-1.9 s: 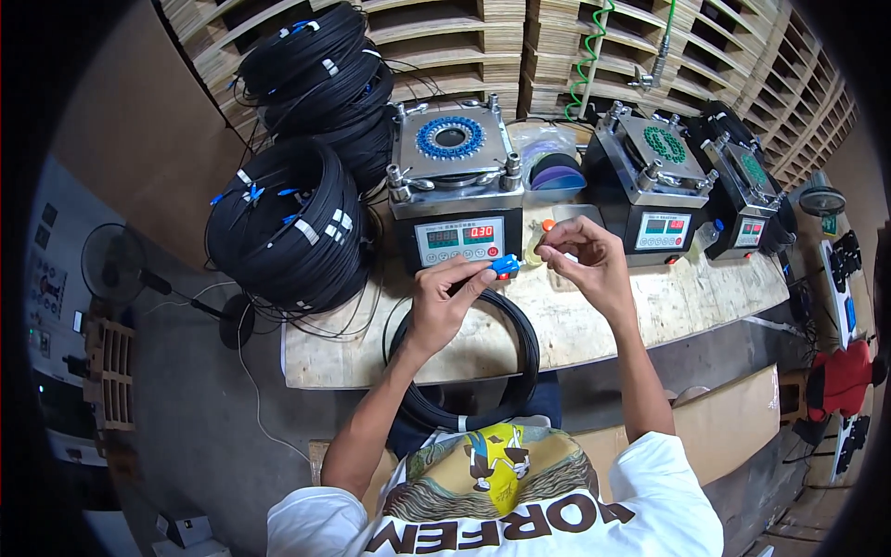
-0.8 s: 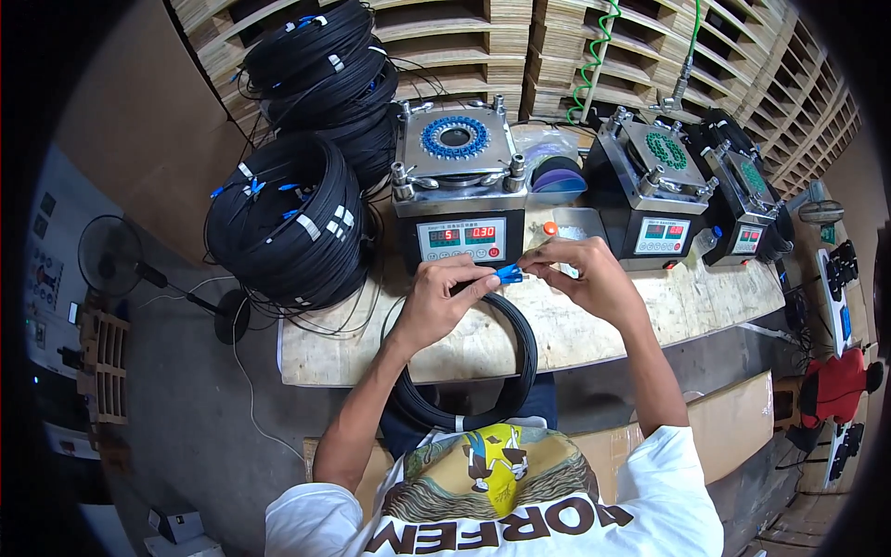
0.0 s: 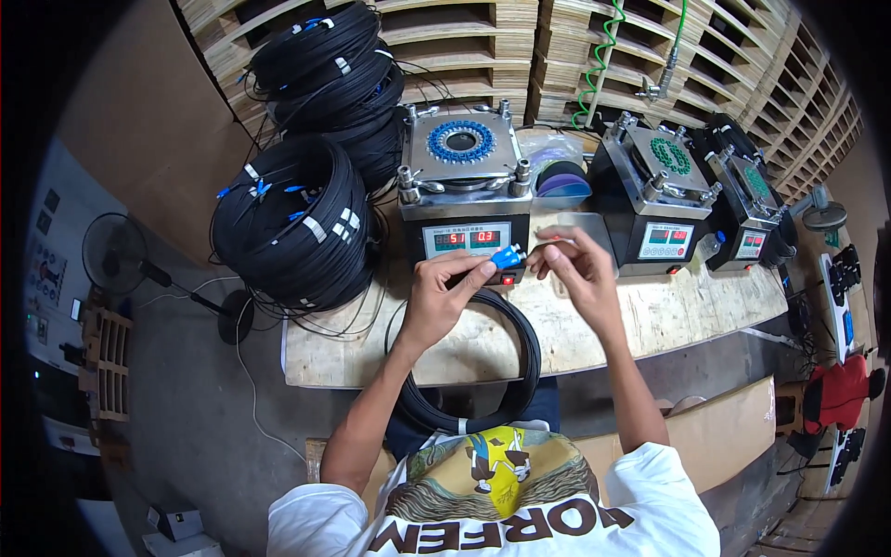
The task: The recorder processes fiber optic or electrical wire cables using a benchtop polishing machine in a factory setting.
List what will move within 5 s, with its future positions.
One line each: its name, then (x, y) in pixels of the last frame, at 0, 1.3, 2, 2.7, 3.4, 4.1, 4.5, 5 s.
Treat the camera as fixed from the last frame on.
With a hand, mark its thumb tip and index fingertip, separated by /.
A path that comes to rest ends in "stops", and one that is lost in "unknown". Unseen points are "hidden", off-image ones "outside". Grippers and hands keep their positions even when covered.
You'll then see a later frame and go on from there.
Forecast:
left hand: (493, 269)/(494, 264) (469, 272)/(467, 262) (455, 281)/(461, 267) (407, 299)/(404, 296) (401, 309)/(408, 306) (426, 319)/(426, 324) (427, 310)/(432, 314) (437, 299)/(437, 297)
right hand: (542, 255)/(533, 242) (493, 268)/(482, 259) (483, 275)/(477, 272) (517, 305)/(500, 286) (519, 308)/(503, 291) (504, 305)/(504, 310) (491, 322)/(490, 308) (493, 319)/(493, 304)

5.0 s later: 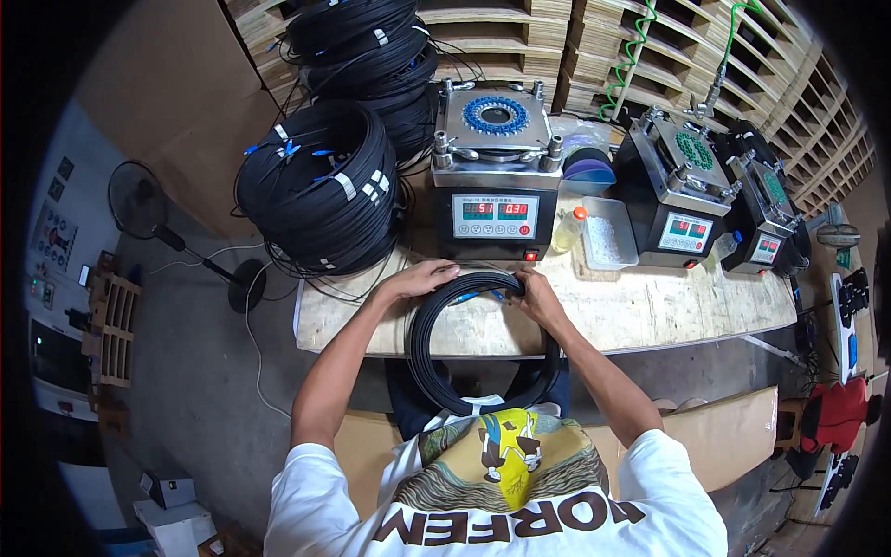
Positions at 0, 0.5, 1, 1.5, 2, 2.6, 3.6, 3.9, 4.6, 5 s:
black cable coil with blue connectors: (484, 343) (484, 341) (486, 343) (485, 343) (484, 339) (471, 331) (307, 148) (319, 154) stops
left hand: (458, 271)/(457, 271) (467, 297)/(459, 276) (460, 307)/(470, 265) (464, 314)/(473, 262) (460, 281)/(461, 268) (435, 257)/(429, 258) (259, 91)/(262, 110) (267, 107)/(263, 122) (273, 106)/(268, 121) (267, 97)/(271, 104)
right hand: (511, 296)/(512, 281) (512, 299)/(505, 270) (512, 299)/(504, 272) (510, 302)/(508, 275) (517, 290)/(524, 284) (507, 267)/(502, 253) (306, 71)/(323, 80) (312, 88)/(331, 93) (315, 86)/(332, 92) (310, 89)/(320, 90)

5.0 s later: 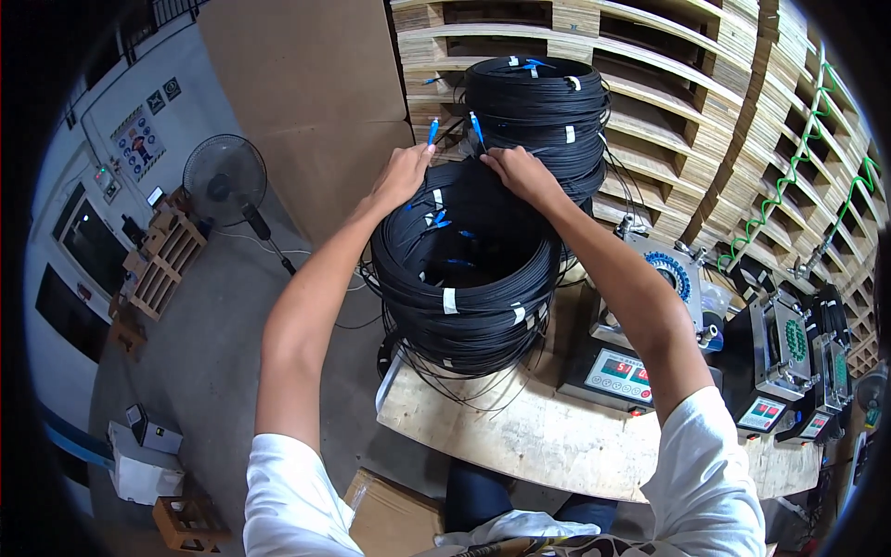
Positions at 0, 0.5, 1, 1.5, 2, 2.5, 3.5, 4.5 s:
black cable coil with blue connectors: (466, 234) (465, 232) (465, 228) (474, 225) (493, 263) stops
left hand: (434, 147)/(432, 155) (425, 193)/(418, 147) (403, 211)/(392, 200) (410, 191)/(399, 159) (631, 377)/(631, 373) (758, 443)/(755, 439) (854, 414)/(851, 411) (853, 412)/(848, 402)
right hand: (484, 160)/(490, 163) (497, 190)/(495, 162) (516, 196)/(521, 175) (528, 197)/(529, 175) (722, 369)/(713, 349) (780, 505)/(781, 493) (836, 456)/(831, 456) (829, 460)/(828, 454)

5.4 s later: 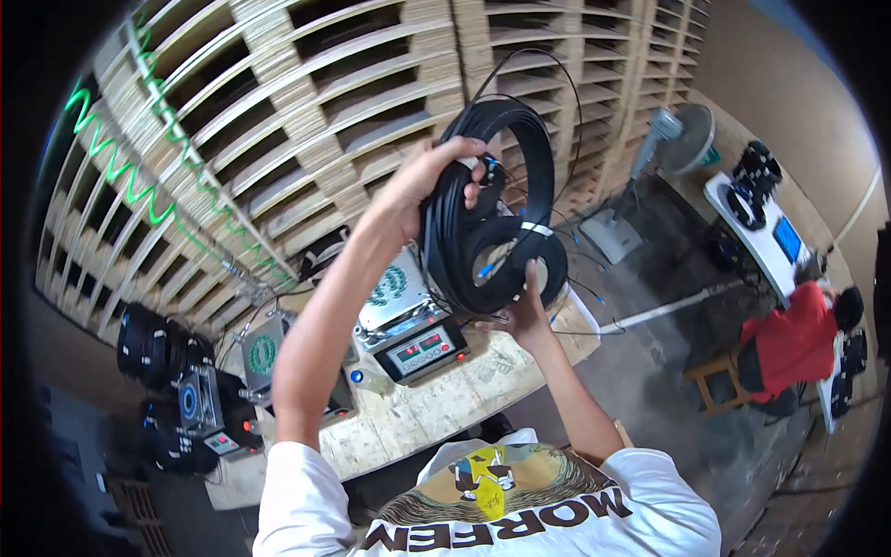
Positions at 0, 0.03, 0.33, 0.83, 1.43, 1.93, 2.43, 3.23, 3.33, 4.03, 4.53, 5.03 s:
black cable coil with blue connectors: (489, 206) (481, 209) (439, 221) (386, 245) (395, 295) (400, 308) (405, 319) (410, 326) stops
left hand: (483, 143)/(482, 156) (470, 150)/(469, 163) (384, 224)/(390, 230) (327, 289)/(324, 280) (369, 358)/(350, 344) (374, 362)/(352, 349) (378, 368)/(358, 355) (358, 346)/(336, 329) (354, 340)/(329, 319) (340, 327)/(339, 307) (344, 326)/(343, 310) (335, 327)/(340, 313)
right hand: (530, 262)/(488, 279) (528, 264)/(481, 277) (493, 255)/(481, 256) (454, 227)/(450, 207) (424, 253)/(414, 240) (420, 271)/(414, 241) (417, 270)/(417, 261) (433, 301)/(420, 258) (433, 302)/(418, 257) (443, 290)/(416, 256) (442, 286)/(420, 261) (444, 290)/(425, 264)

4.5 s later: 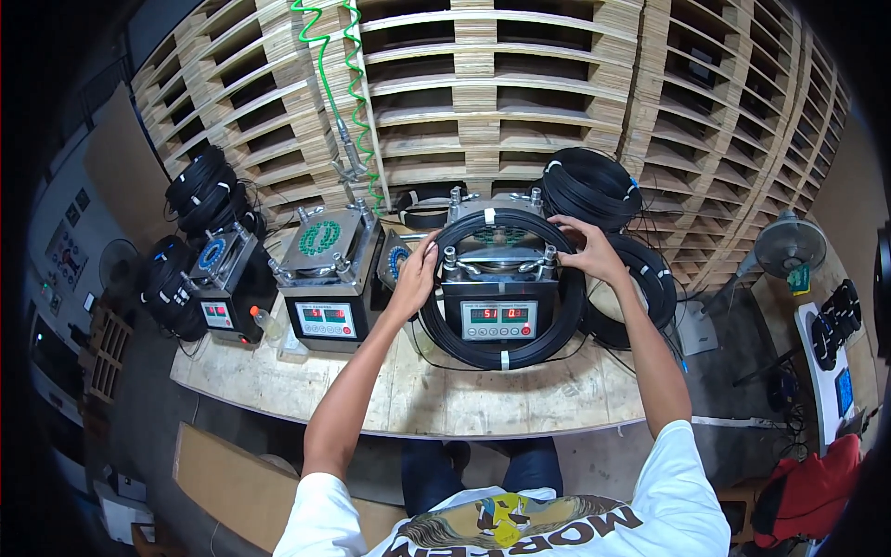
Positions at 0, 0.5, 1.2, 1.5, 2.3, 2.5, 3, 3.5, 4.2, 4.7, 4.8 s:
left hand: (433, 247)/(439, 233) (423, 243)/(434, 234) (466, 213)/(472, 201) (479, 203)/(495, 187) (471, 242)/(460, 225) (473, 235)/(462, 221) (477, 233)/(471, 205) (441, 200)/(446, 198) (426, 219)/(438, 215) (449, 191)/(446, 167) (471, 198)/(463, 167)
right hand: (559, 260)/(548, 222) (561, 263)/(554, 226) (543, 219)/(537, 200) (522, 207)/(504, 196) (534, 241)/(526, 207) (536, 235)/(525, 203) (530, 210)/(521, 199) (509, 231)/(505, 212) (504, 201)/(504, 203) (532, 152)/(521, 150) (522, 163)/(510, 161)

